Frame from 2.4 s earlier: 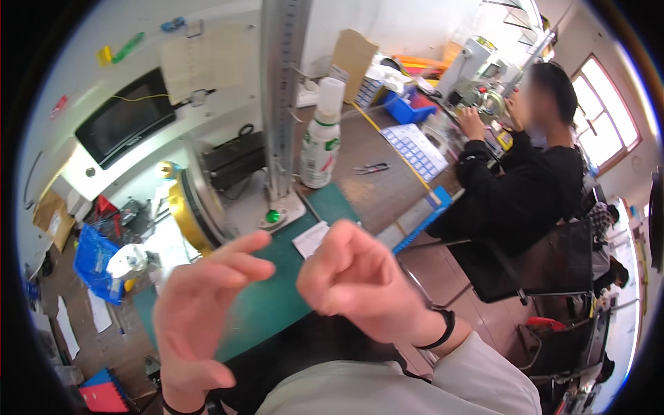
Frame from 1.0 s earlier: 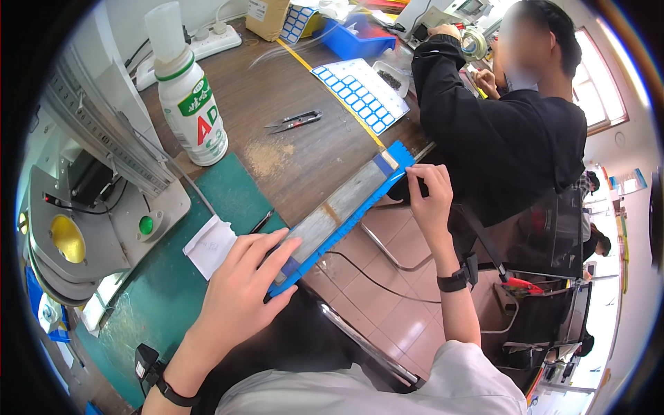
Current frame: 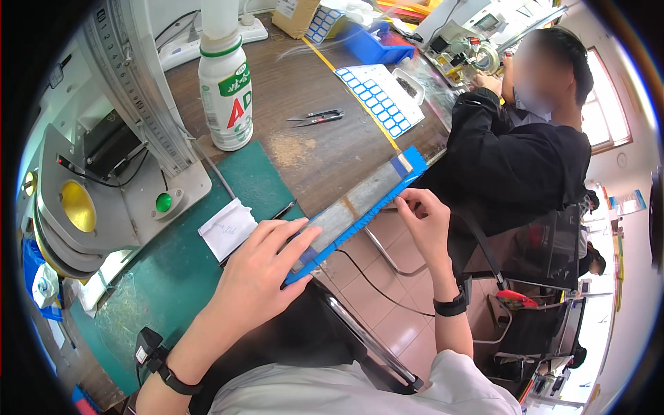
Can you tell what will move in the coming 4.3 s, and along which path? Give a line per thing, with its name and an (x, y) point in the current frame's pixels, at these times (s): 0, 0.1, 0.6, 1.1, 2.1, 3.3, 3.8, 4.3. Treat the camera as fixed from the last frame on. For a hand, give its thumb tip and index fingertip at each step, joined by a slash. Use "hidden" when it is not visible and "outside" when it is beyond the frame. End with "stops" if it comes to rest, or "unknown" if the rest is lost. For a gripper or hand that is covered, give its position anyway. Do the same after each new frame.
left hand: (304, 278)/(317, 230) (304, 278)/(317, 231) (309, 278)/(320, 226) (204, 375)/(173, 349) (120, 349)/(117, 348) (123, 155)/(124, 120) (147, 72)/(154, 52) (111, 176)/(103, 139)
right hand: (399, 201)/(402, 198) (399, 201)/(402, 197) (410, 188)/(407, 187) outside (131, 332)/(126, 322) (215, 69)/(202, 33) (160, 5)/outside (157, 6)/outside

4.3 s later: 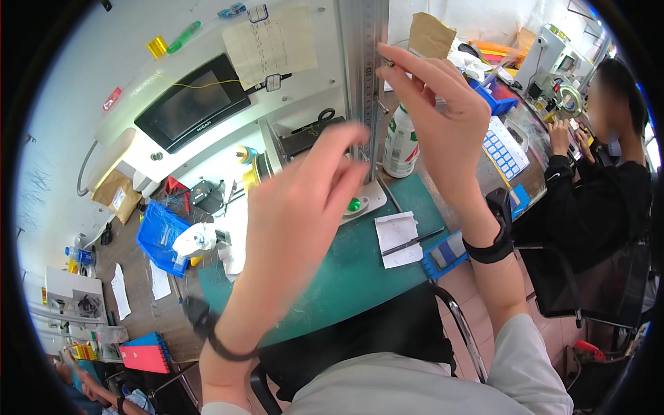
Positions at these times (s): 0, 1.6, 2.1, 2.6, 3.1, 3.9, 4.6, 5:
left hand: (356, 174)/(355, 150) (120, 245)/(148, 214) (270, 213)/(267, 203) (259, 269)/(252, 263) (280, 204)/(270, 198) (218, 287)/(239, 264) (162, 290)/(219, 252) (199, 300)/(193, 278)
right hand: (390, 77)/(385, 55) (332, 170)/(325, 161) (319, 183)/(312, 179) (323, 176)/(308, 166) (315, 179)/(298, 171) (318, 185)/(310, 172) (240, 254)/(224, 252) (228, 237)/(215, 234)

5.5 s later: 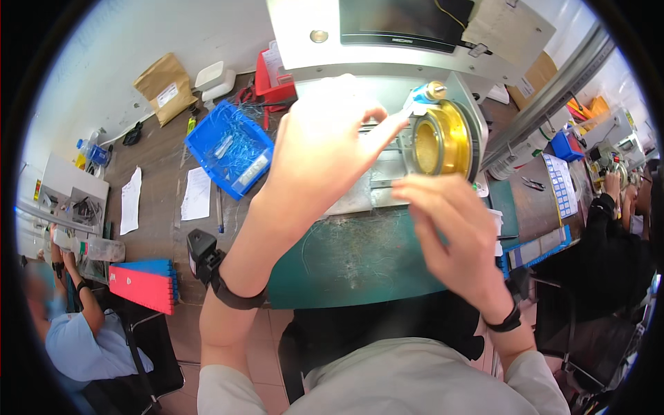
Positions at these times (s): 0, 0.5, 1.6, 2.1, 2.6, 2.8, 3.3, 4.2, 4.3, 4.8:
left hand: (377, 120)/(371, 110) (346, 207)/(346, 199) (375, 171)/(394, 164) (365, 204)/(376, 194) (332, 197)/(337, 189) (332, 193)/(336, 185) stops
right hand: (413, 207)/(404, 191) (380, 162)/(355, 164) (401, 190)/(385, 195) (451, 205)/(453, 195) (457, 206)/(455, 203) (459, 206)/(457, 203) (490, 209)/(482, 209) (487, 202)/(479, 208) (488, 203)/(479, 209) (490, 204)/(483, 212)

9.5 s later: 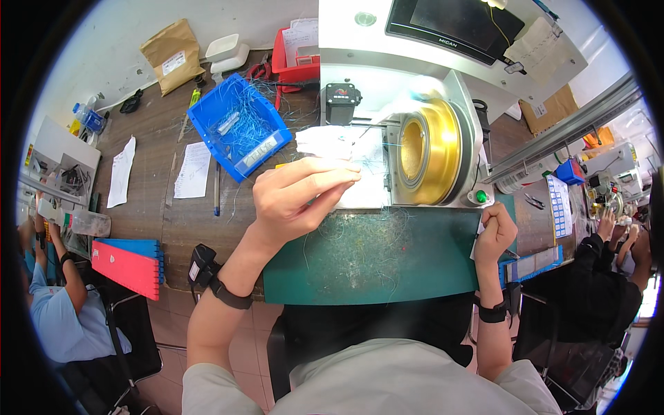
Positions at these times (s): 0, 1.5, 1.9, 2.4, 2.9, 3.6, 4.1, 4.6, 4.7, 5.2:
small white glue bottle with needle tip: hidden hidden (529, 244) (482, 170) (462, 169) (597, 210) (571, 133) (572, 148) (572, 148) hidden
white paper slip: (477, 240) (477, 240) (477, 240) (477, 240) (477, 240) (477, 240) (477, 240) (477, 240) (487, 241) (565, 209)
left hand: (347, 180)/(356, 173) (343, 187)/(357, 178) (353, 192)/(367, 182) (360, 202)/(369, 189) (360, 203)/(366, 191) (327, 194)/(337, 197) (333, 181)/(342, 169) (332, 184)/(355, 178) (332, 189)/(357, 184) (349, 192)/(365, 186)
right hand: (494, 214)/(486, 221) (629, 207)/(647, 196) (478, 308)/(493, 229) (459, 177)/(480, 127) (433, 171)/(456, 119) (602, 211)/(601, 196) (565, 146)/(586, 122) (501, 224)/(507, 216) (495, 227)/(501, 221) (569, 213)/(573, 206)

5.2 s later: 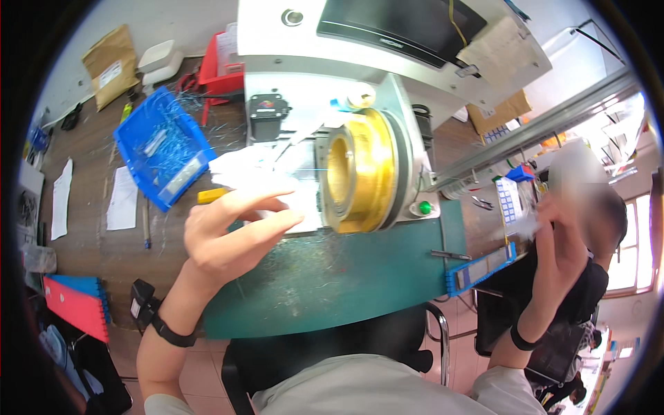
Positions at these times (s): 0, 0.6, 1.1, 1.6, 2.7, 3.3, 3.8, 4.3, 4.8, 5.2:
white paper slip: (524, 225) (303, 207) (303, 205) (473, 241) (379, 274) stops
black pen-shaped craft knife: (450, 255) (450, 255) (450, 255) (450, 255) (467, 202) (521, 248) (358, 135) (337, 127) (436, 237) (452, 276)
left hand: (276, 219)/(292, 214) (279, 223)/(288, 212) (283, 222)/(291, 211) (274, 220)/(281, 213) (278, 214)/(292, 193) (276, 222)/(294, 215) (276, 227)/(285, 215) (278, 226)/(283, 214) (136, 84)/(136, 57) (338, 155)/(320, 137)
right hand: (525, 222)/(530, 216) (315, 169)/(317, 161) (333, 169)/(319, 152) (505, 199)/(511, 180) (459, 203)/(459, 197) (490, 246)/(495, 237) (322, 158)/(316, 152) (312, 157)/(307, 152) (397, 245)/(408, 222) (374, 280)/(382, 271)

